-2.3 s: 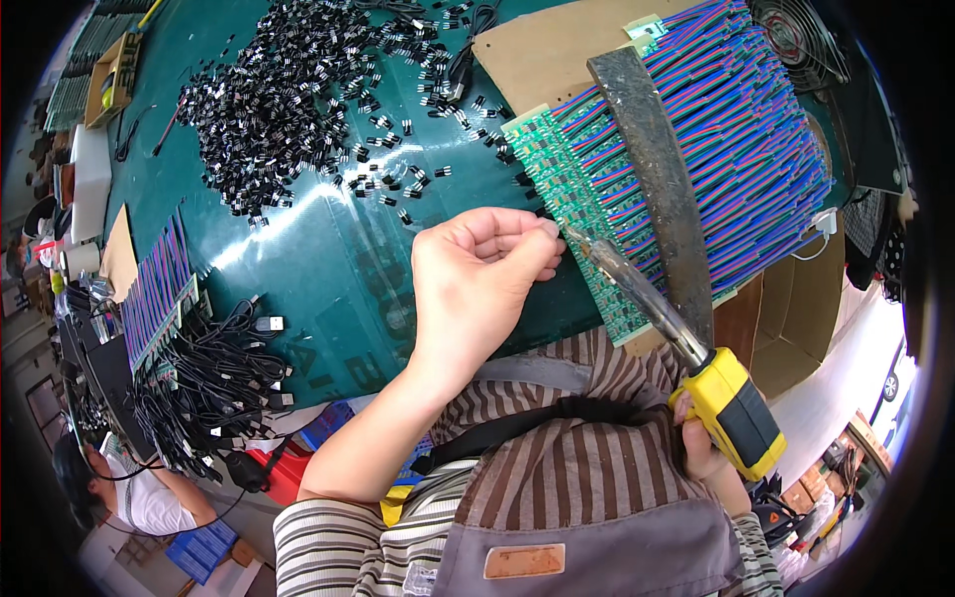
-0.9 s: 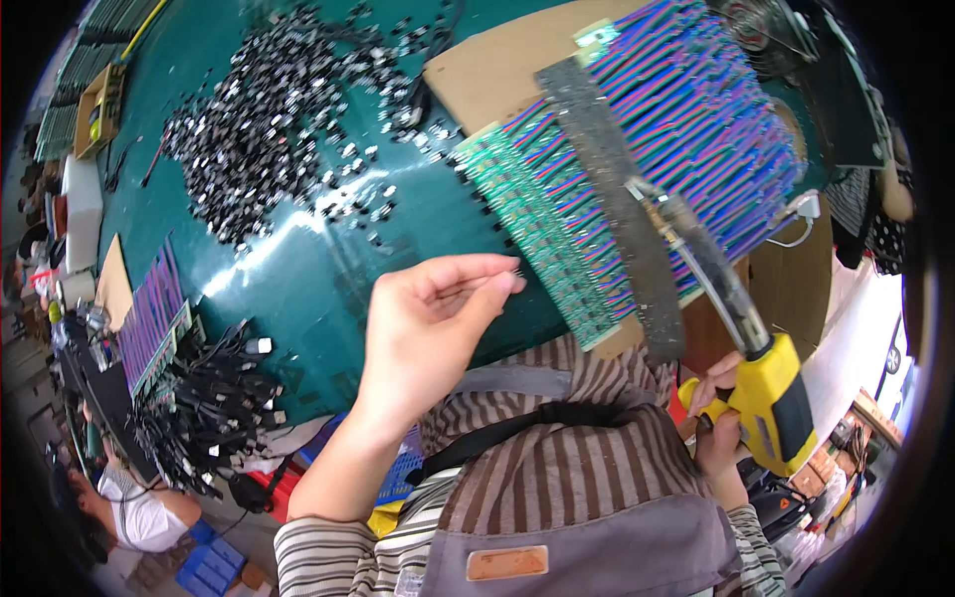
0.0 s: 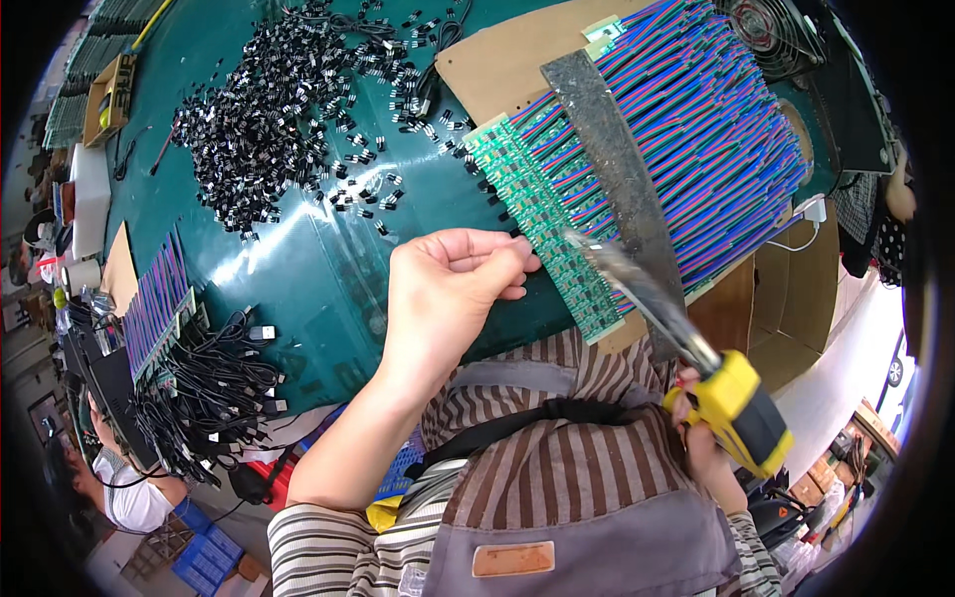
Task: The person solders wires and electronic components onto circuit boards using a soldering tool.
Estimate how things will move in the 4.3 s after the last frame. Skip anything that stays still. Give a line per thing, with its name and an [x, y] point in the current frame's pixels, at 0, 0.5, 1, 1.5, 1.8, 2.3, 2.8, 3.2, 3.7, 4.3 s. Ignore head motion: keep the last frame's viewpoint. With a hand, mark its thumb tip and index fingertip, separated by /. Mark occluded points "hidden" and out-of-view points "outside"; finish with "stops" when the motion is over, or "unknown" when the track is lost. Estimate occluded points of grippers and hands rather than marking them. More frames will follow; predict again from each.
yellow soldering gun: [716, 379] [686, 375] [709, 380] [703, 376] [699, 373] [688, 373] [694, 381] [688, 382] [686, 387] [708, 381]
small black three-pin component: hidden hidden [393, 199] [393, 199] [398, 200] [464, 241] [538, 258] [538, 259] stops
left hand: [521, 238]/[521, 247] [526, 238]/[525, 247] [526, 238]/[524, 243] [389, 211]/[368, 193] [396, 212]/[381, 208] [456, 256]/[456, 244] [534, 263]/[528, 259] [528, 258]/[528, 256] unknown
right hand: [677, 419]/[677, 395] [659, 417]/[668, 388] [665, 422]/[669, 396] [672, 418]/[671, 393] [663, 424]/[668, 397] [663, 419]/[671, 387] [668, 427]/[678, 392] [663, 424]/[675, 392] [655, 423]/[670, 398] [673, 426]/[679, 394]

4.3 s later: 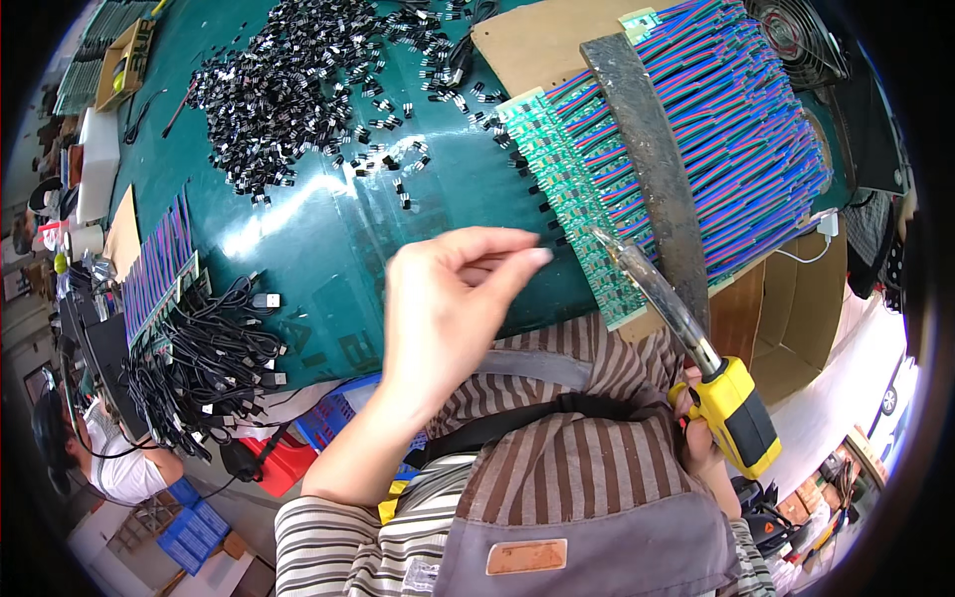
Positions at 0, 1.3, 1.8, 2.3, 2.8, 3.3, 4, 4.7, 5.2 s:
yellow soldering gun: [716, 381] [705, 385] [701, 387] [698, 388] [690, 390] [727, 398] [843, 298] [839, 354] [839, 360]
left hand: [534, 256]/[524, 241] [567, 266]/[562, 254] [560, 255]/[558, 253] [559, 252]/[561, 257] [563, 247]/[559, 253] [567, 242]/[565, 250] [543, 269]/[532, 256] [454, 151]/[445, 143] [443, 165]/[437, 156]
right hand: [680, 423]/[686, 392] [679, 427]/[689, 393] [676, 426]/[689, 389] [673, 432]/[689, 391] [661, 423]/[676, 400] [686, 429]/[695, 397] [815, 326]/[822, 305] [806, 391]/[806, 338] [806, 401]/[805, 341]

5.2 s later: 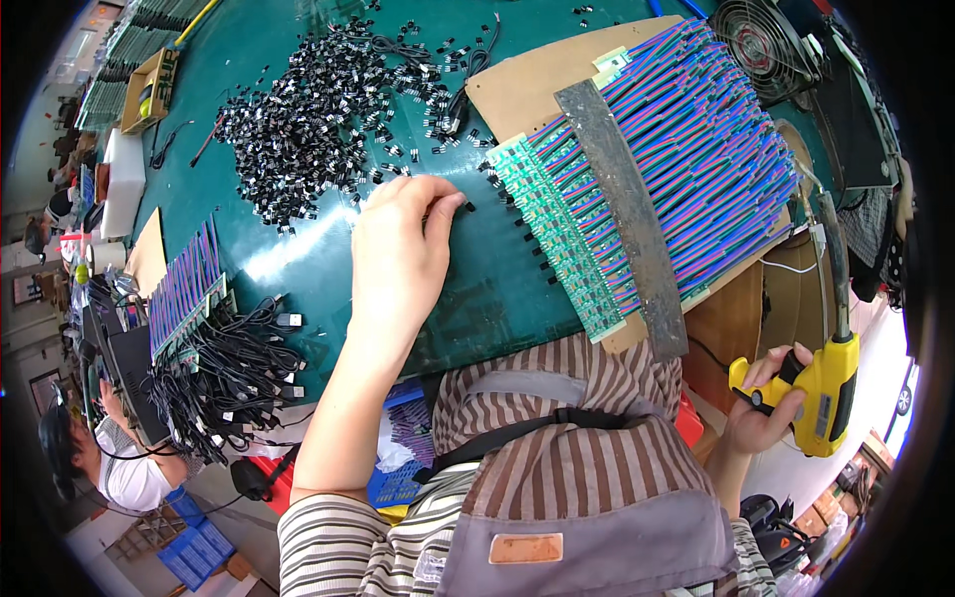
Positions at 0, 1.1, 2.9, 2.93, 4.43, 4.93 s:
yellow soldering gun: [833, 358] [708, 397] [713, 395] [714, 397] [696, 403] [692, 405]
small black three-pin component: [470, 207] [470, 207] [466, 202] [464, 200] hidden [565, 296]
left hand: [448, 200]/[442, 192] [558, 286]/[555, 287] [472, 210]/[449, 208] [469, 209]/[450, 205] unknown
right hand: [801, 401]/[797, 344] [673, 440]/[679, 410] [686, 435]/[679, 412] [684, 435]/[679, 413] [676, 441]/[682, 410] [669, 444]/[677, 413]

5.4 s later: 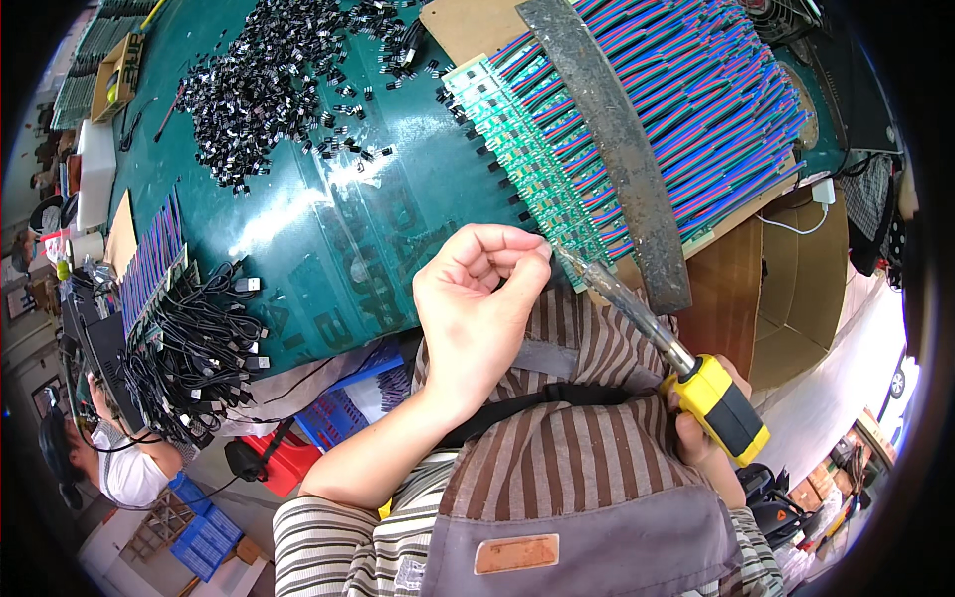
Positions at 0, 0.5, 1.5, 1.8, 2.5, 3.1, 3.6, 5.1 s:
yellow soldering gun: [695, 376] [713, 366] [723, 359] [725, 357] [702, 380] [702, 383] [723, 368] [705, 388]
small black three-pin component: hidden hidden [573, 251] [561, 259] [558, 262] [560, 262] [550, 258] [550, 258]
left hand: [541, 249]/[533, 238] [536, 256]/[525, 241] [546, 266]/[555, 244] [554, 281]/[551, 257] [549, 262]/[545, 260] [550, 258]/[545, 260] [540, 266]/[529, 255] [550, 271]/[548, 272]
right hand: [667, 425]/[678, 388] [681, 408]/[681, 376] [696, 398]/[684, 379] [699, 397]/[686, 381] [674, 419]/[684, 384] [675, 423]/[680, 391] [701, 409]/[691, 370] [677, 430]/[686, 395]

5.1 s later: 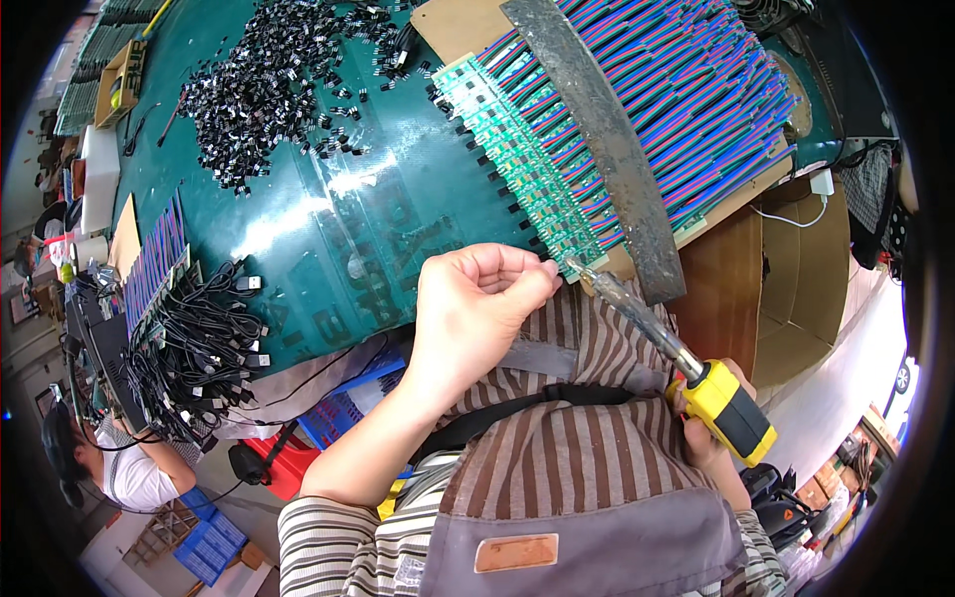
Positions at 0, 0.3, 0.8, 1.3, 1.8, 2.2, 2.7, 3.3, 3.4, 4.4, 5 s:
yellow soldering gun: [706, 382] [702, 383] [704, 383] [702, 389] [798, 364] [839, 247] [884, 213] [817, 156] [782, 144] [679, 257] [725, 249]
bundled black cable: [404, 43] [404, 43] [404, 43] [404, 43] [404, 43] [404, 43] [416, 62] [377, 48] [371, 54] [319, 110] [316, 116]
left hand: [545, 265]/[543, 267] [545, 267]/[544, 270] [547, 263]/[543, 267] [544, 266]/[540, 268] [542, 266]/[537, 270] [529, 277]/[528, 282] [427, 7]/[413, 12] outside [428, 4]/outside [439, 128]/[455, 90] [443, 127]/[460, 88]
right hand: [679, 425]/[687, 391] [677, 423]/[684, 390] [677, 424]/[686, 391] [673, 431]/[684, 399] [764, 402]/[762, 339] [817, 261]/[816, 245] [882, 292]/[850, 221] [829, 253]/[758, 196] [789, 260]/[727, 195] [644, 363]/[635, 310] [681, 348]/[670, 288]

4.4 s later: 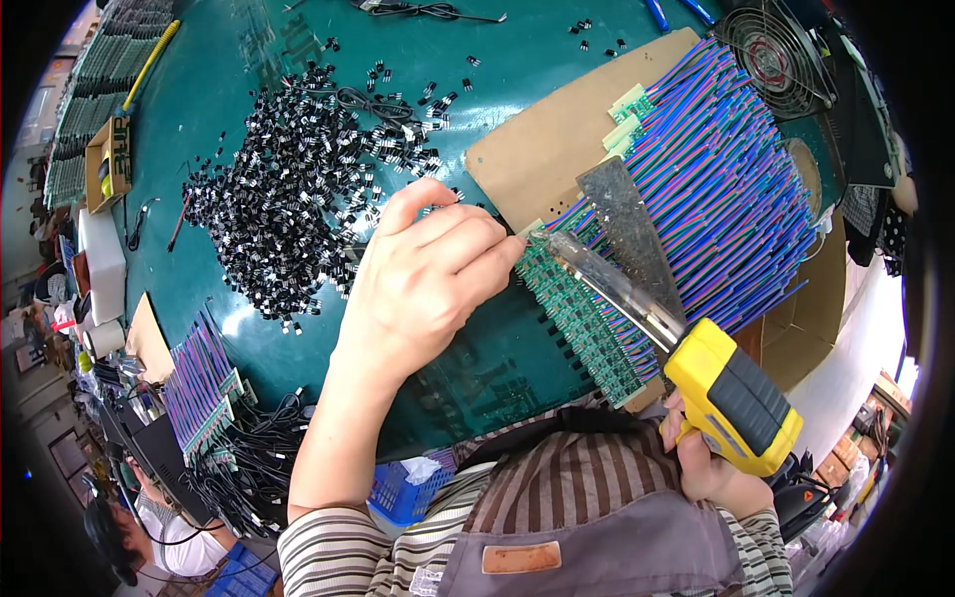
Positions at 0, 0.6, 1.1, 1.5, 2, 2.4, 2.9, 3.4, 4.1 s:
yellow soldering gun: [694, 358] [732, 362] [723, 359] [712, 358] [699, 372] [711, 369] [732, 357] [726, 353] [719, 348]
bundled black cable: [363, 248] [360, 252] [358, 259] [366, 262] [364, 263] [365, 264] [367, 264] [416, 268] [416, 268]
bundled black cable: [376, 106] [376, 106] [376, 106] [376, 106] [376, 106] [376, 106] [376, 106] [376, 106] [377, 153]
left hand: [496, 275]/[513, 244] [500, 275]/[517, 242] [507, 270]/[519, 254] [516, 261]/[512, 252] [506, 268]/[502, 256] [505, 267]/[502, 255] [507, 266]/[504, 255] [365, 88]/[332, 121] [370, 71]/[343, 75]
right hand: [666, 445]/[658, 403] [692, 450]/[686, 385] [708, 448]/[685, 379] [688, 453]/[682, 395] [671, 451]/[664, 421] [677, 453]/[671, 417] [717, 440]/[688, 379] [716, 438]/[687, 375] [724, 433]/[670, 361]

